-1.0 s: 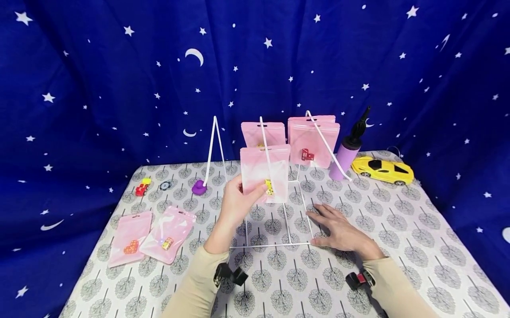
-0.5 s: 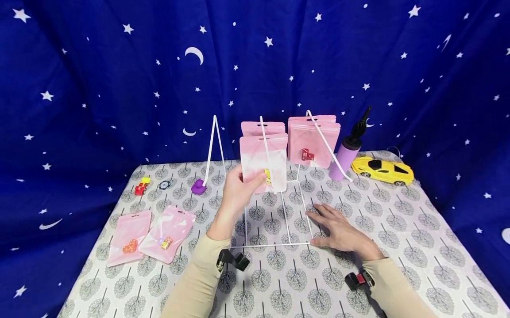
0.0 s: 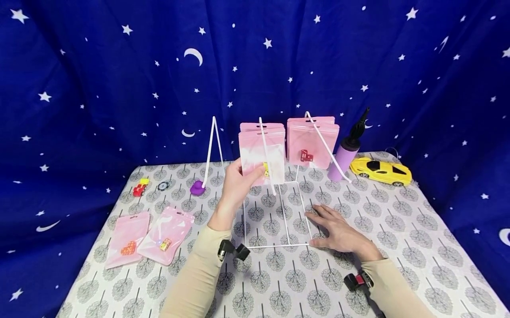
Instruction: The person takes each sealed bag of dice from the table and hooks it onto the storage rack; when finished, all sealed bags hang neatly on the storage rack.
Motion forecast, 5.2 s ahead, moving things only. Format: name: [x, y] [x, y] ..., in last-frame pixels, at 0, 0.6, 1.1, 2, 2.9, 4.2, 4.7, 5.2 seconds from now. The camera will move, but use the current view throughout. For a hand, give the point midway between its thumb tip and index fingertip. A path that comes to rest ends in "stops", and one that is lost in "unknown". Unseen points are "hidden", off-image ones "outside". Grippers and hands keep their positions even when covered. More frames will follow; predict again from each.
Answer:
left hand: [271, 166] [270, 162] [268, 165] [261, 181] [221, 200] [171, 220] [166, 228] [167, 230]

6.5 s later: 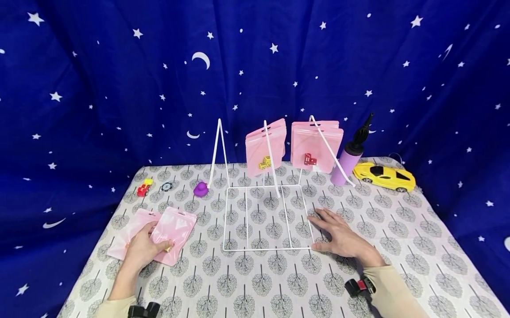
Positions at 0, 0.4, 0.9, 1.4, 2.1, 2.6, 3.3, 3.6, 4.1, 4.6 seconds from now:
pink bag with multicolored dice: [171, 236] [172, 235] [173, 235] [172, 236] [182, 236] [201, 227] [208, 217] [209, 221] [210, 215] [212, 195]
left hand: [173, 232] [172, 232] [176, 231] [181, 240] [193, 237] [209, 228] [216, 220] [216, 224] [218, 217] [221, 196]

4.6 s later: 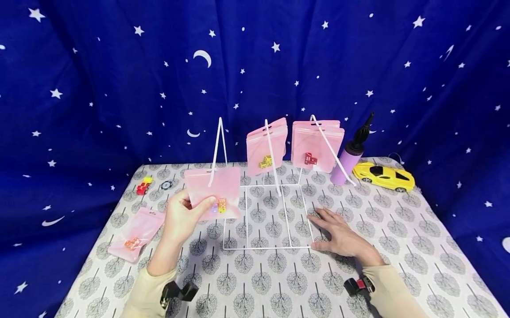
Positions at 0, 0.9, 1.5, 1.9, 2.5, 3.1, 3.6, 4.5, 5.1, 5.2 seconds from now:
pink bag with multicolored dice: [213, 194] [219, 160] [219, 152] stops
left hand: [221, 195] [226, 162] [226, 153] [225, 157] [216, 174] [189, 196] [166, 209] [141, 226] [135, 230] [135, 230]

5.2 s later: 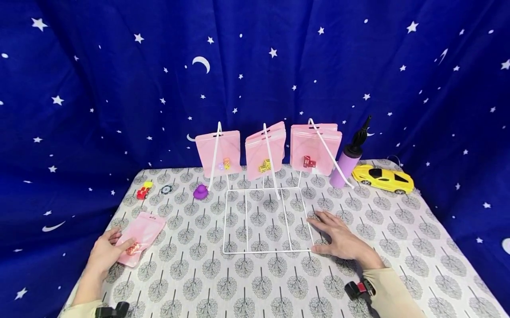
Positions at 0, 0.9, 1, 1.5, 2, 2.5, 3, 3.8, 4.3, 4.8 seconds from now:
pink bag with orange dice: [139, 239] [140, 239] [140, 239] [140, 236] [137, 235] [134, 235] [136, 234] [146, 225] [145, 222] [152, 225]
left hand: [135, 234] [137, 239] [137, 239] [137, 240] [138, 241] [139, 242] [141, 239] [150, 230] [152, 230] [159, 230]

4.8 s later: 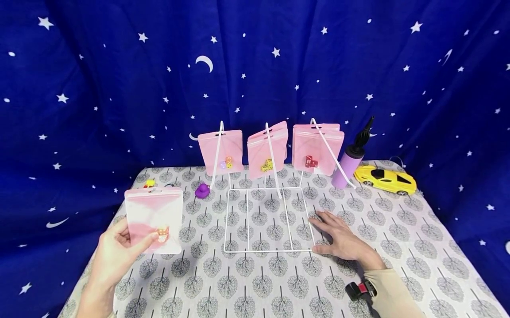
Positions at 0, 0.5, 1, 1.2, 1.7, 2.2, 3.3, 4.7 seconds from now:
pink bag with orange dice: [155, 221] [169, 222] [191, 225] [199, 224] [206, 223] [212, 223] [217, 182] [220, 159]
left hand: [161, 228] [176, 229] [194, 232] [202, 230] [211, 229] [216, 228] [226, 189] [228, 166]

